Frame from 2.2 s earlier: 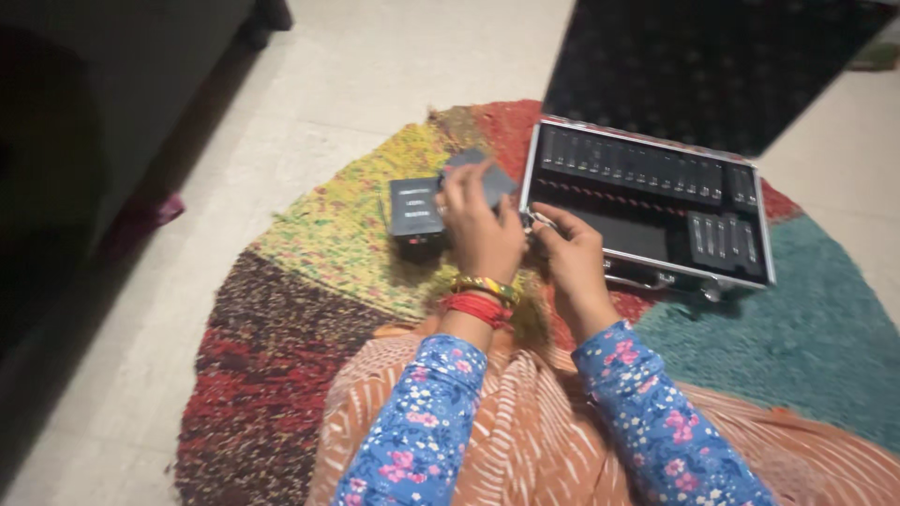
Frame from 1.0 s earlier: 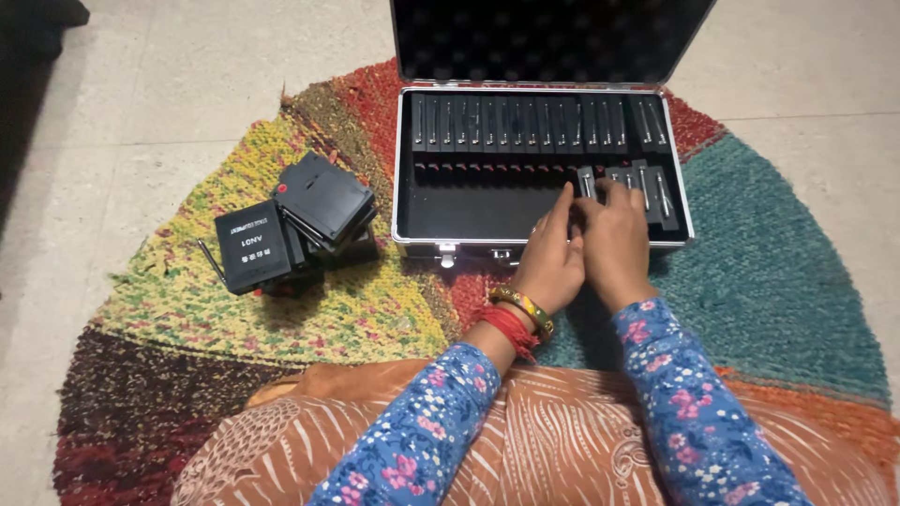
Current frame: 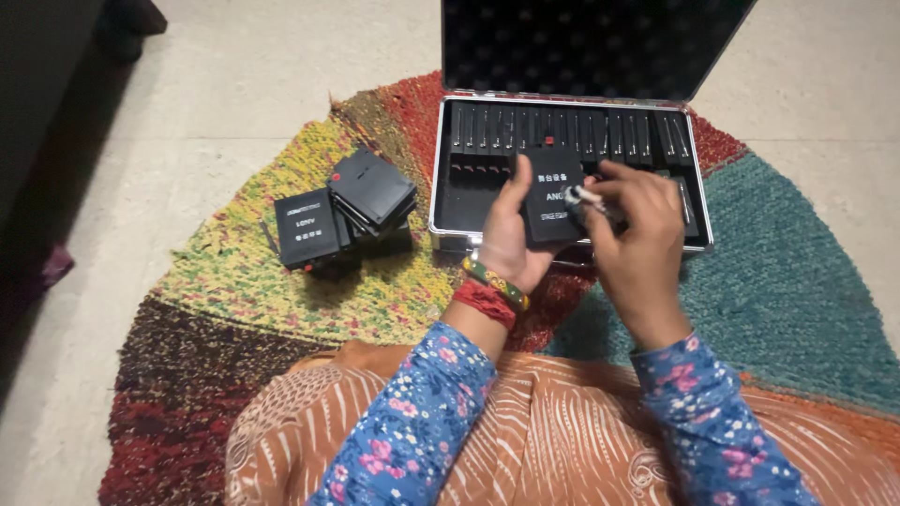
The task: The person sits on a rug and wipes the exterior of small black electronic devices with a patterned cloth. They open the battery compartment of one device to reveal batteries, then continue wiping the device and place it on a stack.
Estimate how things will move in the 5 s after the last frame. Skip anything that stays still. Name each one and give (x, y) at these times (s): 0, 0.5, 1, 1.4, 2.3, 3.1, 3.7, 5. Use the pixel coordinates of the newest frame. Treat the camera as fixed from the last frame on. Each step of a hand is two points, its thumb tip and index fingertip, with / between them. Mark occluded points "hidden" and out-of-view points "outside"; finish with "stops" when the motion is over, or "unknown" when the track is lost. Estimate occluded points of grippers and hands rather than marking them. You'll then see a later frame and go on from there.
black AN01 device with antenna: (551, 195) (525, 244) (527, 226) (527, 207) (550, 220) (504, 202) (504, 200) (516, 212)
teal and white patterned cloth: (584, 200) (522, 215) (520, 206) (533, 210) (573, 180) (547, 198) (528, 211) (537, 191)
left hand: (513, 159)/(561, 162) (497, 198)/(547, 198) (507, 176)/(553, 178) (490, 175)/(536, 180) (514, 182)/(556, 188) (457, 180)/(512, 173) (452, 181)/(505, 166) (473, 182)/(508, 184)
right hand: (590, 205)/(598, 191) (548, 235)/(521, 181) (533, 223)/(529, 195) (539, 231)/(534, 214) (582, 203)/(572, 179) (532, 252)/(511, 231) (546, 236)/(528, 209) (556, 235)/(535, 195)

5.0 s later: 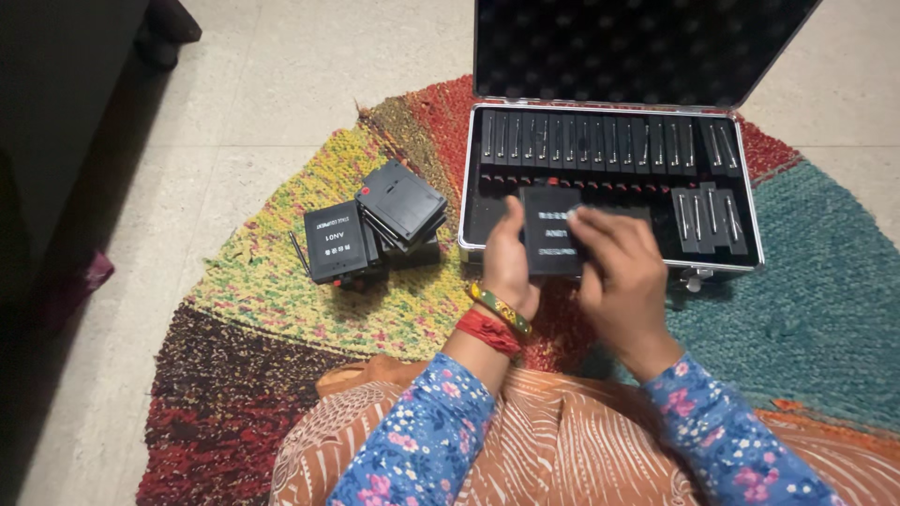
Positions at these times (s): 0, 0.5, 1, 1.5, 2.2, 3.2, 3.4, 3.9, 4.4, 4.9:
black AN01 device with antenna: (551, 231) (551, 233) (539, 231) (553, 227) (572, 232) (573, 256) (565, 252) (561, 251) (560, 234) (552, 230)
teal and white patterned cloth: (577, 214) (587, 224) (574, 228) (627, 242) (645, 202) (598, 224) (590, 229) (570, 241) (550, 253) (578, 205)
left hand: (506, 199)/(544, 201) (507, 203)/(538, 217) (493, 214)/(526, 222) (512, 209)/(544, 211) (537, 189)/(594, 220) (582, 204)/(602, 247) (566, 211)/(597, 238) (562, 212)/(587, 233) (544, 197)/(580, 223) (517, 194)/(579, 199)
right hand: (596, 259)/(575, 218) (611, 243)/(593, 209) (602, 255)/(580, 233) (661, 230)/(647, 226) (661, 205)/(663, 178) (607, 247)/(601, 226) (579, 270)/(579, 250) (570, 280)/(564, 258) (556, 281)/(552, 254) (589, 264)/(569, 216)

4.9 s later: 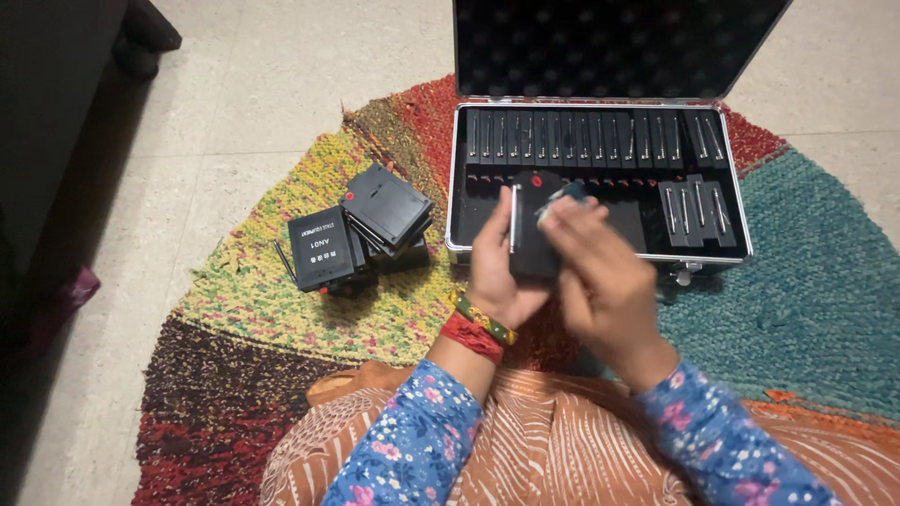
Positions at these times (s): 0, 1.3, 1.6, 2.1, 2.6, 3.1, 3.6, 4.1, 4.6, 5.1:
black AN01 device with antenna: (537, 229) (539, 209) (551, 231) (555, 244) (508, 218) (518, 217) (536, 240) (546, 251) (499, 226) (494, 231)
teal and white patterned cloth: (560, 204) (534, 226) (581, 207) (575, 192) (543, 236) (530, 252) (557, 230) (564, 239) (525, 251) (533, 238)
left hand: (501, 194)/(563, 197) (487, 187)/(549, 209) (506, 197)/(544, 199) (519, 202)/(550, 210) (461, 206)/(493, 202) (490, 204)/(526, 212) (501, 189)/(560, 203) (532, 197)/(562, 215) (453, 192)/(521, 200) (446, 190)/(504, 200)
right hand: (574, 264)/(551, 216) (542, 285)/(513, 253) (599, 233)/(578, 189) (587, 243)/(557, 201) (575, 258)/(543, 221) (575, 278)/(534, 242) (584, 250)/(559, 210) (585, 249)/(564, 207) (556, 280)/(528, 231) (559, 269)/(533, 227)

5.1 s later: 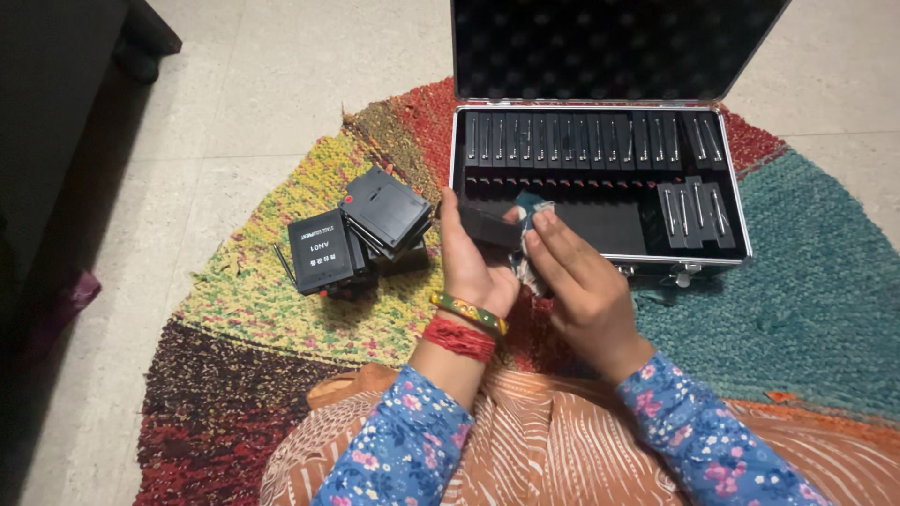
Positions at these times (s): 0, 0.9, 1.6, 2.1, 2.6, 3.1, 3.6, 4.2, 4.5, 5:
black AN01 device with antenna: (491, 232) (554, 212) (563, 227) (566, 223) (565, 222) (595, 236) (593, 247) stops
teal and white patterned cloth: (529, 239) (596, 212) (593, 217) (620, 210) (597, 240) (642, 191) (609, 199) (614, 193) (608, 202) (613, 209)
left hand: (443, 191)/(501, 201) (589, 238)/(532, 151) (579, 265)/(542, 166) (583, 258)/(537, 162) (570, 258)/(547, 167) (605, 284)/(574, 184) (606, 289)/(576, 191) stops
right hand: (556, 270)/(529, 229) (629, 241)/(619, 193) (620, 241)/(595, 230) (652, 220)/(635, 200) (603, 251)/(595, 231) (658, 198)/(651, 182) (630, 227)/(609, 200) (642, 224)/(613, 196) (640, 225)/(606, 202) (651, 228)/(611, 212)

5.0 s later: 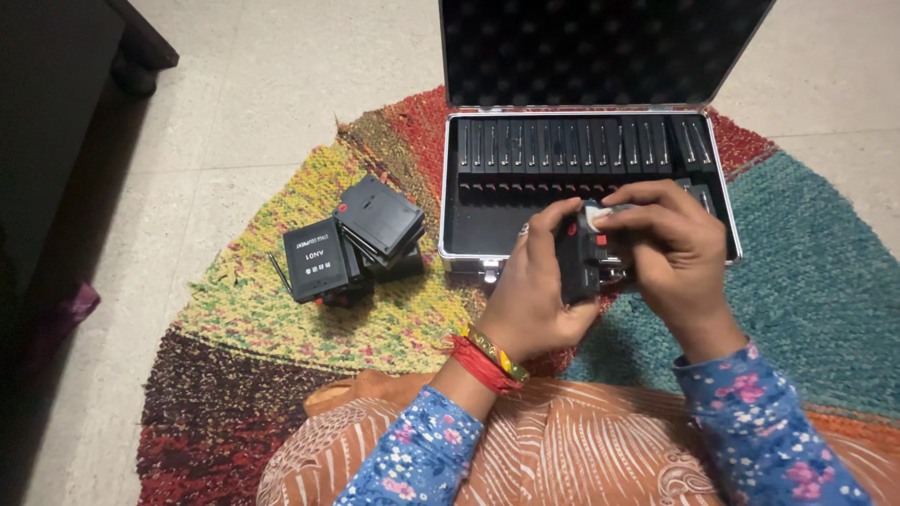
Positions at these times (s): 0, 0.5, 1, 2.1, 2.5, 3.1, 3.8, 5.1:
black AN01 device with antenna: (586, 253) (583, 246) (583, 261) (582, 265) (591, 273) (557, 254) (559, 227) (551, 231)
teal and white patterned cloth: (600, 215) (603, 214) (587, 220) (578, 244) (591, 253) (601, 257) (579, 354) (579, 354)
left hand: (597, 291)/(571, 197) (592, 286)/(562, 190) (593, 298)/(578, 195) (588, 298)/(581, 188) (598, 310)/(593, 198) (575, 258)/(565, 205) (563, 238)/(554, 201) (559, 249)/(505, 188)
right hand: (641, 232)/(602, 217) (636, 232)/(597, 218) (635, 238)/(598, 229) (626, 276)/(604, 272) (630, 260)/(609, 262) (617, 238)/(601, 233) (598, 221)/(573, 253) (581, 235)/(566, 239)

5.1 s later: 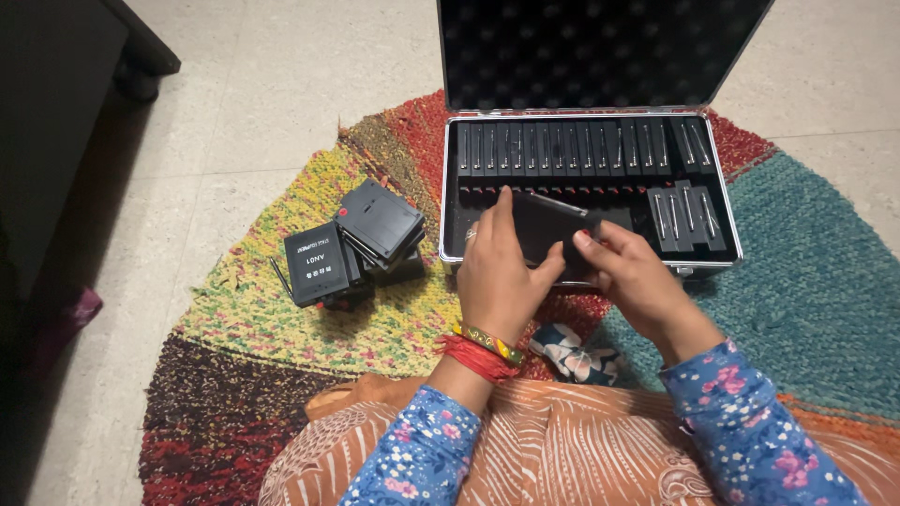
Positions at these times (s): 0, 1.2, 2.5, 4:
left hand: (558, 249)/(504, 188) (559, 249)/(509, 190) (551, 260)/(499, 197) (508, 222)/(493, 203)
right hand: (580, 235)/(565, 239) (595, 226)/(584, 241) (565, 263)/(545, 247) (610, 214)/(590, 216)

